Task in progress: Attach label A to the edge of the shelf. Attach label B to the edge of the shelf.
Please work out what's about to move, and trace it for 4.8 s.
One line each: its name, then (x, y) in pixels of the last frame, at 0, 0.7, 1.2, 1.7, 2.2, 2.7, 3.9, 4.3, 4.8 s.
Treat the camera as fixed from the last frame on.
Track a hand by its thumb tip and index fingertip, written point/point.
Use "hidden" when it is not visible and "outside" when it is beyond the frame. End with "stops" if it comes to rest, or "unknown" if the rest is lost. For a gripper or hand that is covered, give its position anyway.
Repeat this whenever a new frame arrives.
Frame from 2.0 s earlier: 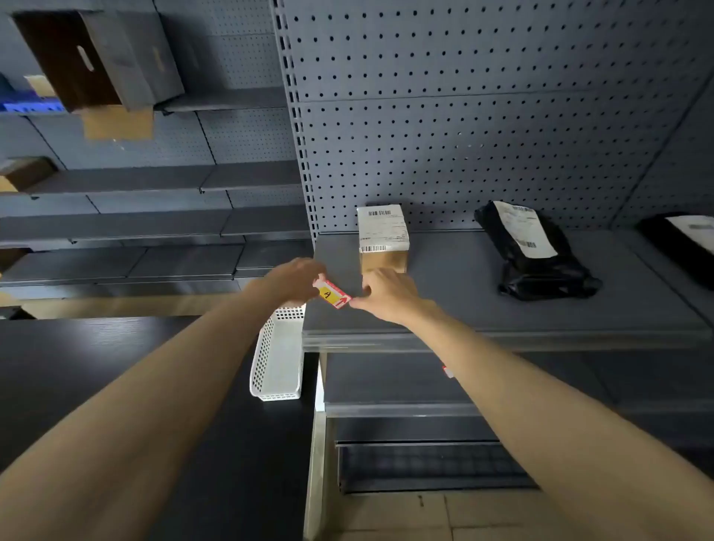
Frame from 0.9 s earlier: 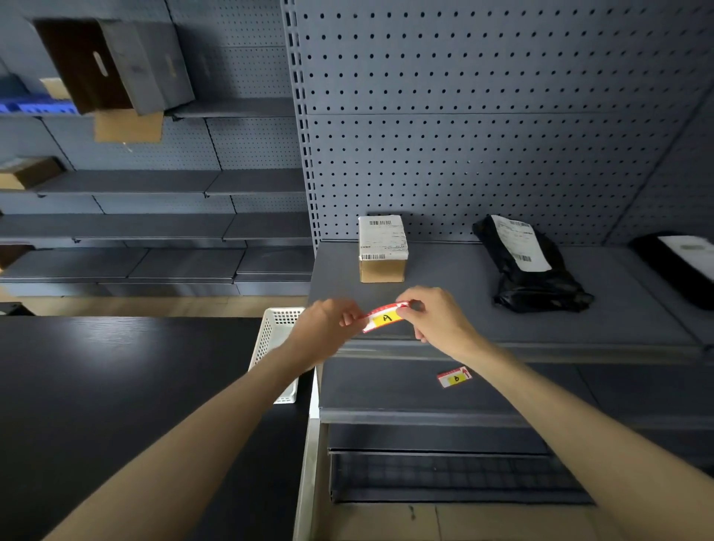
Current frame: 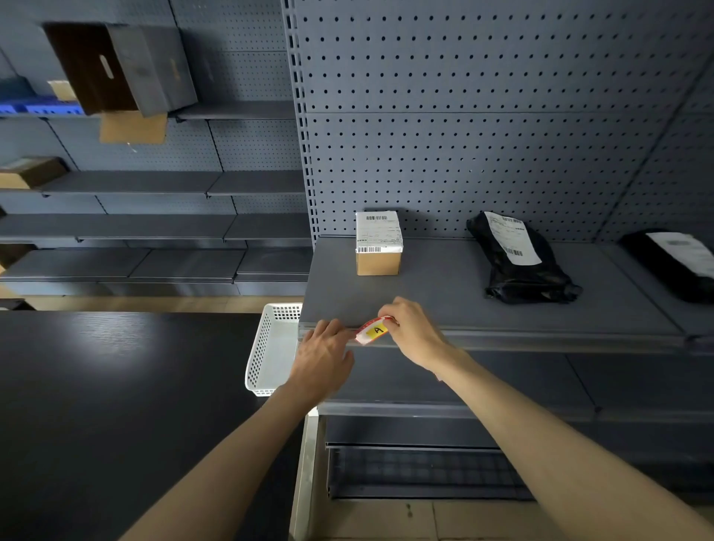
red and yellow label B: (446, 372) (446, 372) (454, 372) (441, 366) (489, 395) (570, 329) (543, 334) (548, 333) (554, 332)
left hand: (348, 350)/(355, 333) (452, 381)/(443, 380) (454, 378)/(444, 367) (445, 380)/(431, 366) (487, 400)/(491, 399) (551, 343)/(544, 332) (536, 343)/(531, 332) (659, 311)/(640, 312) outside
right hand: (386, 316)/(381, 321) (502, 369)/(512, 378) (483, 371)/(485, 371) (462, 373)/(460, 357) (518, 401)/(520, 404) (618, 329)/(612, 327) (568, 325)/(561, 309) outside outside

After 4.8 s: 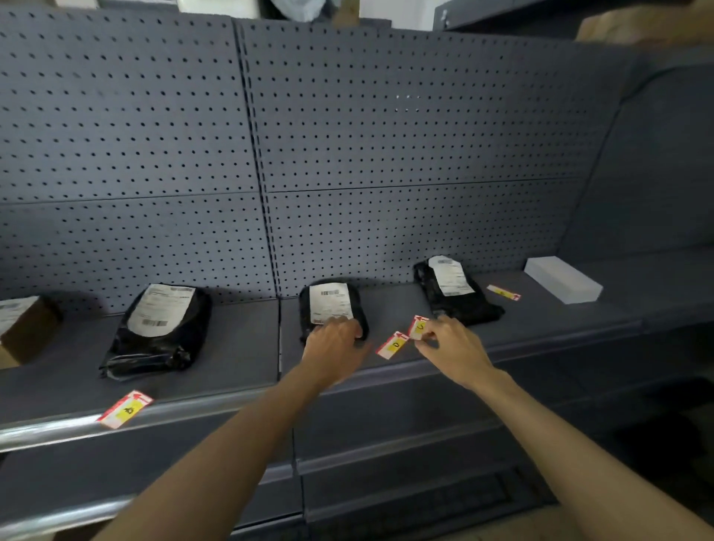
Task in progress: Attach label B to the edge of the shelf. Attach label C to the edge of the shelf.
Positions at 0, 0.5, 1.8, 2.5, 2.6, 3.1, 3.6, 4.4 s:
red and yellow label C: (419, 328) (419, 328) (362, 343) (349, 364) (348, 365) (343, 367) (340, 370) hidden
left hand: (372, 339)/(357, 336) (420, 328)/(403, 322) (351, 340)/(352, 338) (323, 393)/(326, 377) (323, 396)/(325, 379) (322, 400)/(321, 395) (319, 400)/(322, 384) (370, 349)/(362, 343)
right hand: (417, 339)/(423, 340) (439, 319)/(443, 317) (377, 333)/(375, 337) (364, 352)/(358, 358) (363, 352)/(358, 359) (356, 354)/(353, 362) (352, 355)/(349, 364) (403, 335)/(403, 334)

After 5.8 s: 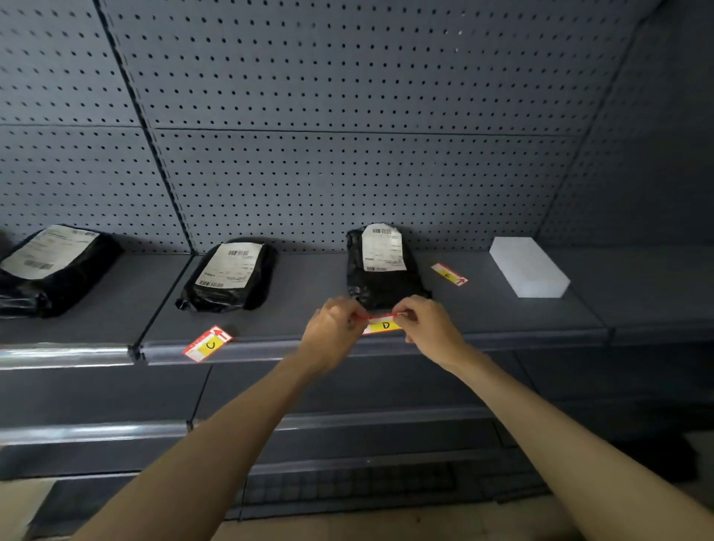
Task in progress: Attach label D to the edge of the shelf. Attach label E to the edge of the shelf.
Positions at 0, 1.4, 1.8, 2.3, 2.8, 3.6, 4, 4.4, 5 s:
red and yellow label D: (382, 323) (407, 330) (403, 330) (402, 340) stops
red and yellow label E: (450, 273) (450, 273) (450, 273) (450, 273) (450, 273) (458, 275) (513, 284) (579, 312) (604, 328)
left hand: (364, 322)/(364, 320) (376, 368)/(374, 346) (376, 364)/(375, 350) (379, 346)/(377, 337) (441, 277)/(441, 270) (451, 266)/(453, 257) (503, 282)/(496, 284) (552, 327)/(548, 318) (566, 355)/(559, 338)
right hand: (397, 315)/(393, 316) (427, 322)/(423, 323) (423, 321)/(418, 325) (415, 324)/(413, 312) (471, 280)/(482, 278) (463, 276)/(468, 268) (527, 279)/(520, 280) (601, 307)/(592, 305) (619, 322)/(613, 323)

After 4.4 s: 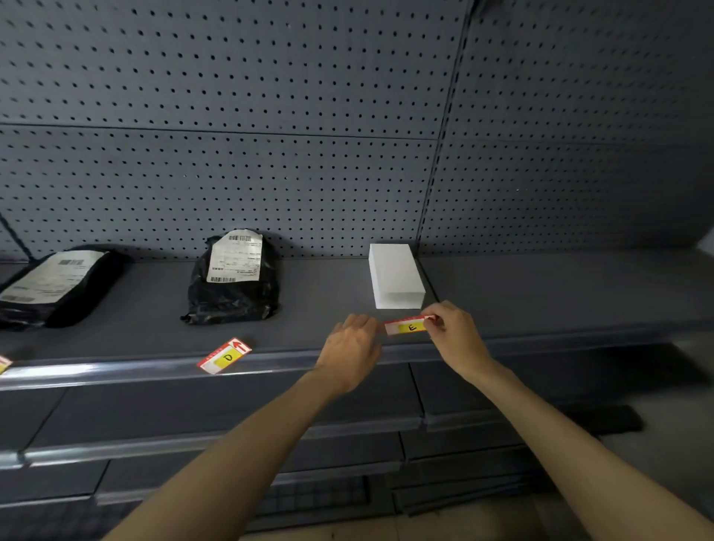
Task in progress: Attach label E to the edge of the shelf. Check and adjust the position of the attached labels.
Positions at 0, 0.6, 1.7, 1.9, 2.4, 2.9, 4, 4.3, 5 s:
red and yellow label E: (407, 326) (429, 342) (413, 348) stops
left hand: (375, 342)/(375, 333) (394, 372)/(392, 353) (394, 368)/(392, 352) (382, 352)/(378, 340) (88, 368)/(78, 357) outside outside outside outside
right hand: (429, 320)/(422, 318) (449, 336)/(444, 337) (427, 338)/(422, 336) (421, 329)/(421, 318) (122, 352)/(160, 340) outside outside outside outside

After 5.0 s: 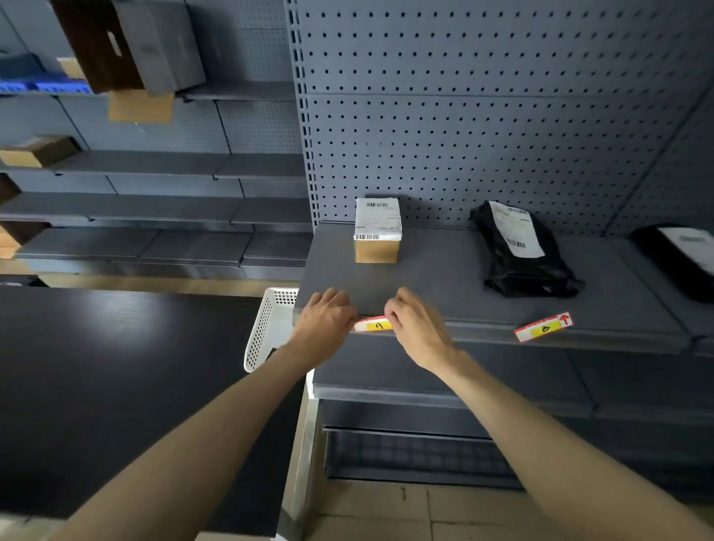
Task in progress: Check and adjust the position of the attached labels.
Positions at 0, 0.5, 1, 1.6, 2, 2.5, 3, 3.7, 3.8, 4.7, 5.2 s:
red and yellow label B: (543, 327) (543, 327) (543, 327) (543, 332) (540, 338) (565, 339) (565, 339) (565, 339) (565, 339) (565, 339) hidden
left hand: (353, 317)/(350, 320) (354, 316)/(353, 314) (481, 315)/(475, 307) (518, 341)/(521, 337) (507, 336)/(513, 336) (611, 313)/(583, 307) outside outside outside outside outside
right hand: (395, 314)/(395, 320) (394, 319)/(396, 323) (543, 315)/(545, 306) (577, 324)/(571, 320) (572, 330)/(569, 332) (668, 322)/(675, 313) outside outside outside outside outside

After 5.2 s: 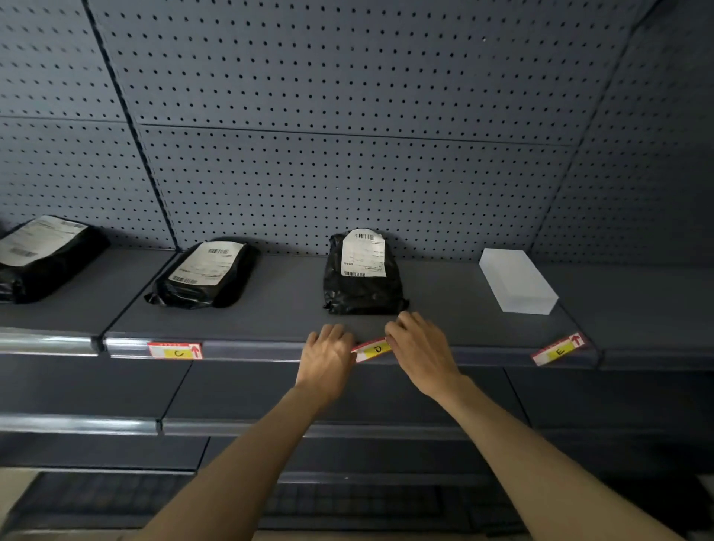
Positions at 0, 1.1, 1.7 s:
red and yellow label D: (373, 349) (337, 353) (337, 353)
left hand: (346, 361)/(347, 352) (489, 309)/(468, 304) (542, 350)/(537, 345)
right hand: (391, 342)/(391, 339) (551, 323)/(562, 323) (582, 340)/(577, 330)

